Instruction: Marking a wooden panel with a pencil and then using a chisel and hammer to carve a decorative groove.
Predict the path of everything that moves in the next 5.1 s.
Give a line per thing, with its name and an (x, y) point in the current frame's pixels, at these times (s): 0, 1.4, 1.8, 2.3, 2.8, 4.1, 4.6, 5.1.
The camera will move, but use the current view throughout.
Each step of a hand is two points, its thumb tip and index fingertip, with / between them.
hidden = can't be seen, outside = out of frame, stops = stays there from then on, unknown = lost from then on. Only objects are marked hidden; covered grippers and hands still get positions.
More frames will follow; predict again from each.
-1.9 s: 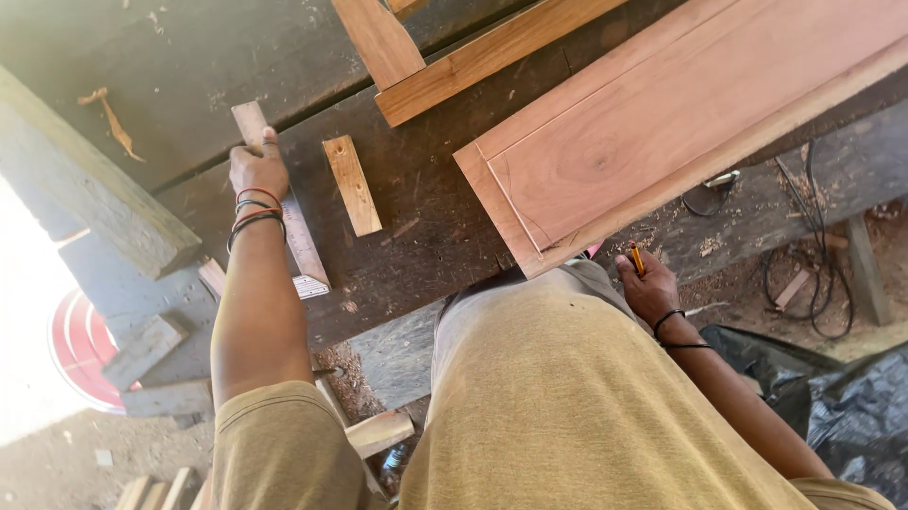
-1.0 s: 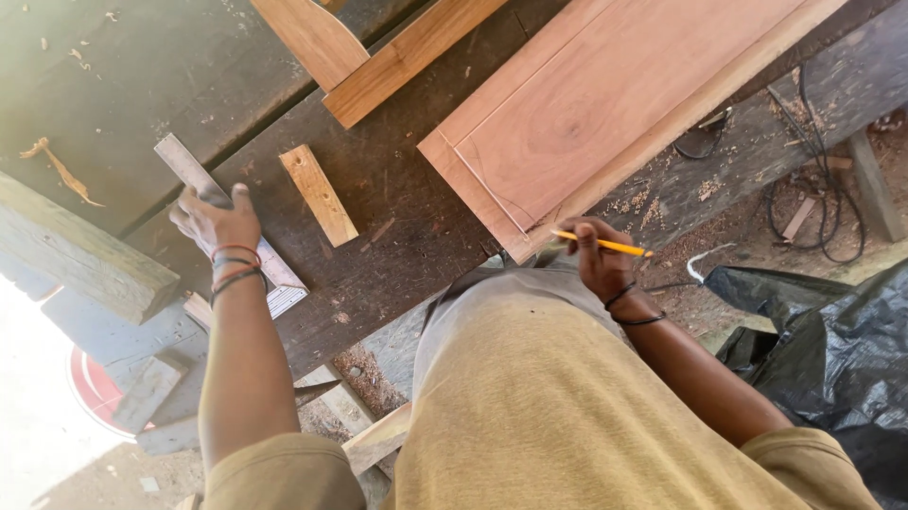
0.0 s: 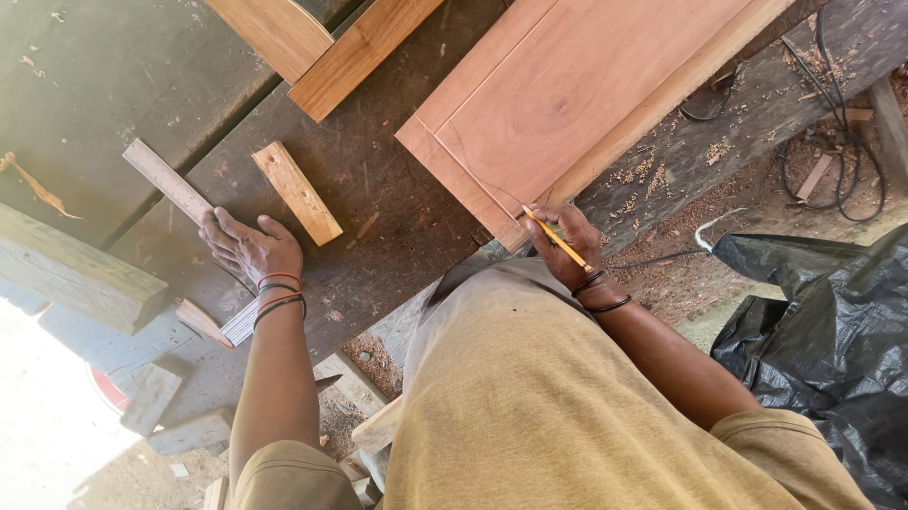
yellow pencil: (558, 239) outside outside outside outside outside outside outside
pinkish wooden panel: (596, 78) outside outside outside outside outside outside outside
left hand: (262, 219)/(212, 207) (504, 218)/(505, 222) (483, 210)/(485, 211) (461, 195)/(462, 203) (467, 173)/(446, 210) (512, 191)/(471, 220) (451, 221)/(431, 246) (487, 207)/(478, 224)
right hand: (527, 222)/(538, 214) outside outside outside outside outside outside outside

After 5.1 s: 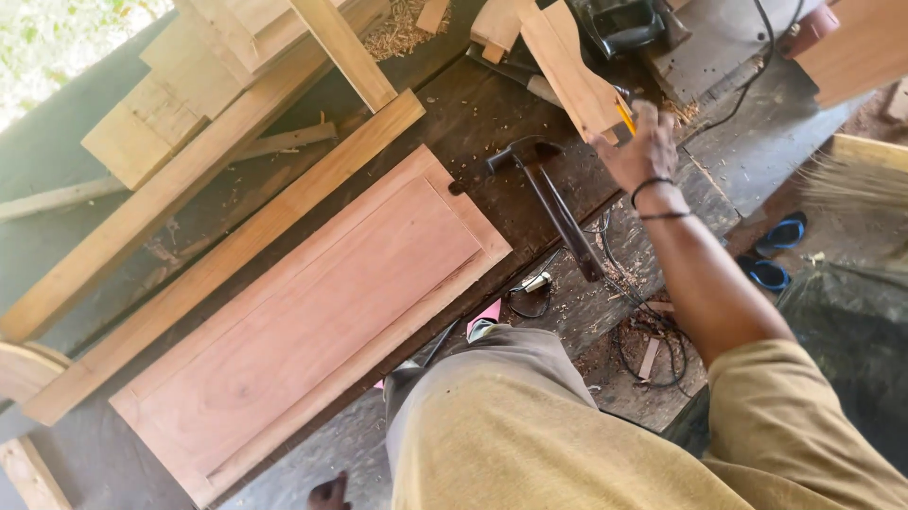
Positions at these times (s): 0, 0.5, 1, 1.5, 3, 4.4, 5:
yellow pencil: (627, 120) (663, 36) (697, 23) (661, 99) hidden hidden hidden
curved wooden piece: (575, 71) (617, 9) (599, 46) (599, 46) (599, 46) hidden hidden
wooden-handled chisel: (531, 81) (531, 81) (531, 81) (531, 81) (502, 302) outside outside
claw hammer: (550, 203) (550, 203) (550, 203) (550, 203) (633, 271) (524, 442) (537, 436)
left hand: (360, 461)/(358, 474) (365, 424)/(357, 433) (373, 403)/(361, 414) (379, 418)/(369, 427) (520, 343)/(510, 326) outside outside
right hand: (594, 142)/(638, 104) (641, 76)/(678, 15) (683, 48)/(698, 37) (664, 111)/(672, 104) (598, 309)/(618, 254) (532, 475)/(549, 458) (542, 468)/(563, 459)

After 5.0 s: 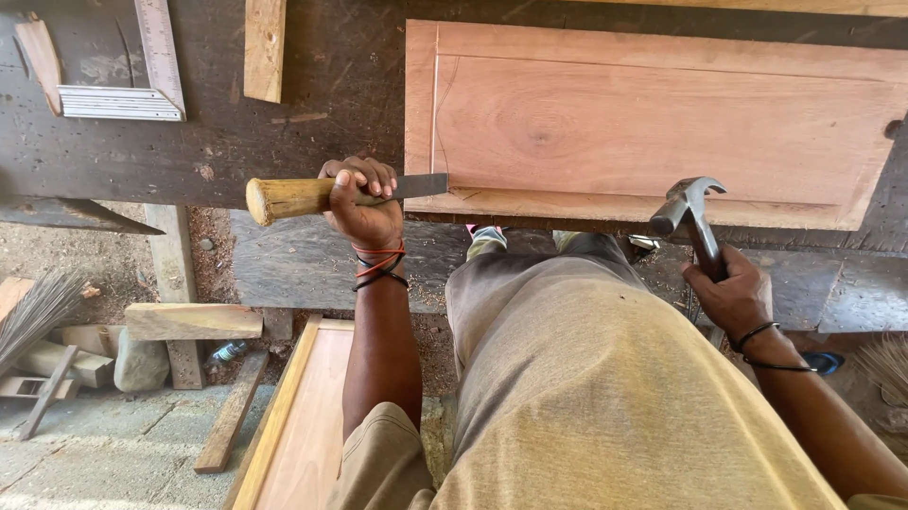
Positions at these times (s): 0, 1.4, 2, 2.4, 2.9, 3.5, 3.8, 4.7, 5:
wooden-handled chisel: (349, 193) (354, 172) (359, 185) (357, 190) (359, 194) (361, 197) (364, 203) (383, 207) (379, 196)
claw hammer: (702, 239) (684, 249) (681, 245) (680, 248) (678, 250) (677, 248) (673, 239) (549, 194) (423, 226)
left hand: (344, 172)/(355, 183) (370, 153)/(370, 165) (372, 165)/(373, 180) (372, 170)/(374, 184) (372, 172)/(374, 187) (375, 174)/(377, 188) (377, 180)/(379, 192) (408, 181)/(406, 192) (411, 182)/(406, 190)
right hand: (685, 268)/(703, 271) (671, 279)/(693, 279) (667, 276)/(690, 276) (667, 280)/(688, 280) (667, 281)/(691, 282) (665, 279)/(687, 278) (660, 270)/(683, 269) (581, 232)/(600, 189) (473, 256)/(474, 197)

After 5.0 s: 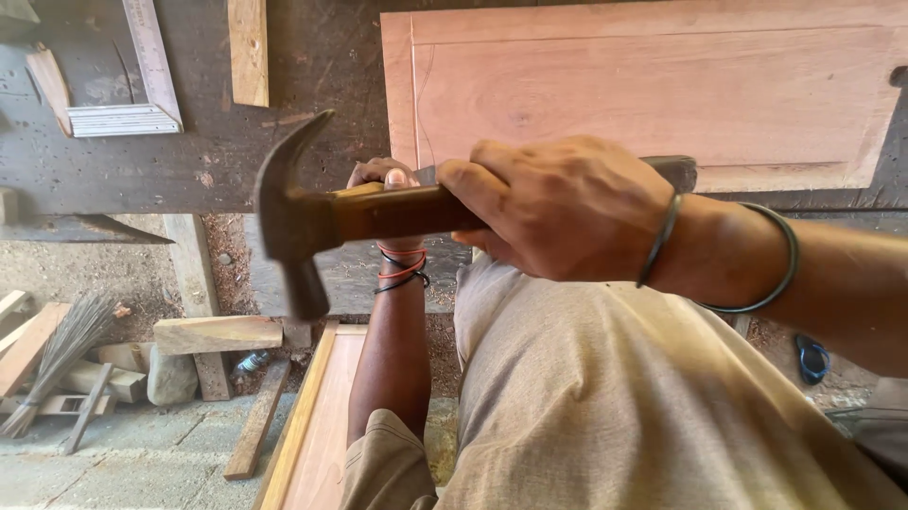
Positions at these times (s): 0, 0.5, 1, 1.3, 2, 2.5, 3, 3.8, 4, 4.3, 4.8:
wooden-handled chisel: (372, 188) (367, 189) (360, 191) (357, 192) (348, 195) (346, 200) (341, 194) (307, 193) stops
claw hammer: (411, 213) (382, 222) (401, 210) (452, 177) (489, 158) (490, 159) (495, 157) (508, 149) stops
left hand: (400, 169)/(395, 178) (408, 171)/(397, 179) (405, 171)/(397, 182) (387, 176)/(388, 170) (352, 170)/(354, 168) (359, 168)/(360, 176) (344, 167)/(349, 175) (295, 167)/(321, 173) stops
right hand: (458, 237)/(457, 177) (451, 249)/(437, 167) (464, 237)/(451, 162) (494, 220)/(487, 151) (528, 201)/(526, 132) (527, 202)/(527, 135) (532, 200)/(534, 133) (539, 196)/(545, 132) stops

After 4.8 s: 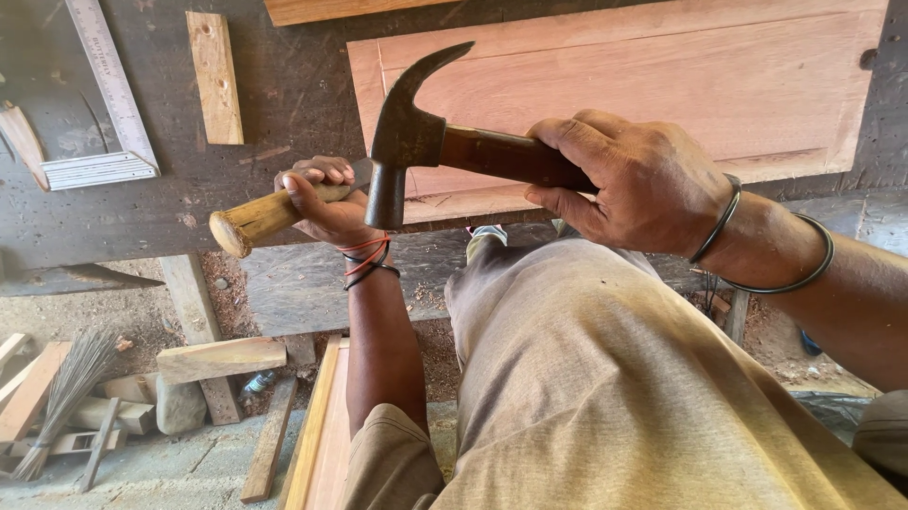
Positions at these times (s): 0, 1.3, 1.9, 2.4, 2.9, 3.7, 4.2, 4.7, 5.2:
wooden-handled chisel: (298, 204) (320, 202) (319, 202) (371, 169) (335, 190) (330, 188) (327, 186) (332, 194) (333, 204)
claw hammer: (499, 153) (499, 149) (489, 152) (393, 192) (381, 209) (347, 209) (414, 143) (444, 143) (440, 142)
left hand: (286, 177)/(314, 181) (310, 170)/(330, 174) (315, 170)/(333, 177) (327, 175)/(337, 169) (344, 160)/(346, 175) (356, 148)/(363, 168) (329, 155)/(334, 167) (333, 164)/(348, 173) (331, 174)/(346, 184)
right hand: (533, 199)/(535, 137) (533, 197)/(537, 130) (526, 197)/(528, 129) (449, 229)/(437, 149) (418, 227)/(390, 165) (417, 239)/(394, 153) (464, 191)/(454, 114) (488, 189)/(485, 114) (485, 190)/(479, 115)

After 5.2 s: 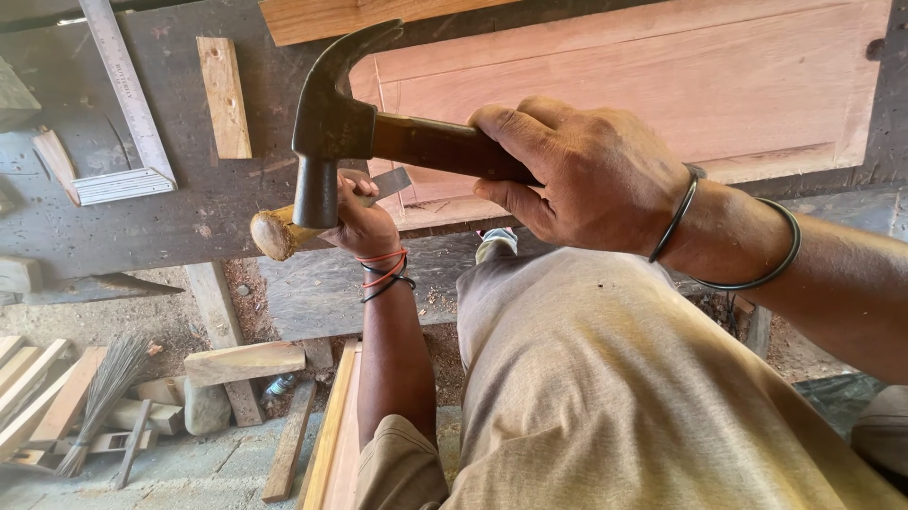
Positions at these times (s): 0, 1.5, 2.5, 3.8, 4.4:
wooden-handled chisel: (338, 207) (320, 202) (318, 203) (324, 219) (299, 219)
claw hammer: (440, 146) (431, 139) (429, 147) (424, 153) (377, 178)
left hand: (335, 177)/(350, 186) (297, 182)/(321, 177) (289, 192)/(325, 171) (317, 184)/(337, 186) (309, 193)/(304, 169)
right hand: (485, 194)/(478, 119) (480, 189)/(475, 112) (478, 197)/(470, 122) (473, 201)/(464, 123) (436, 225)/(420, 138)

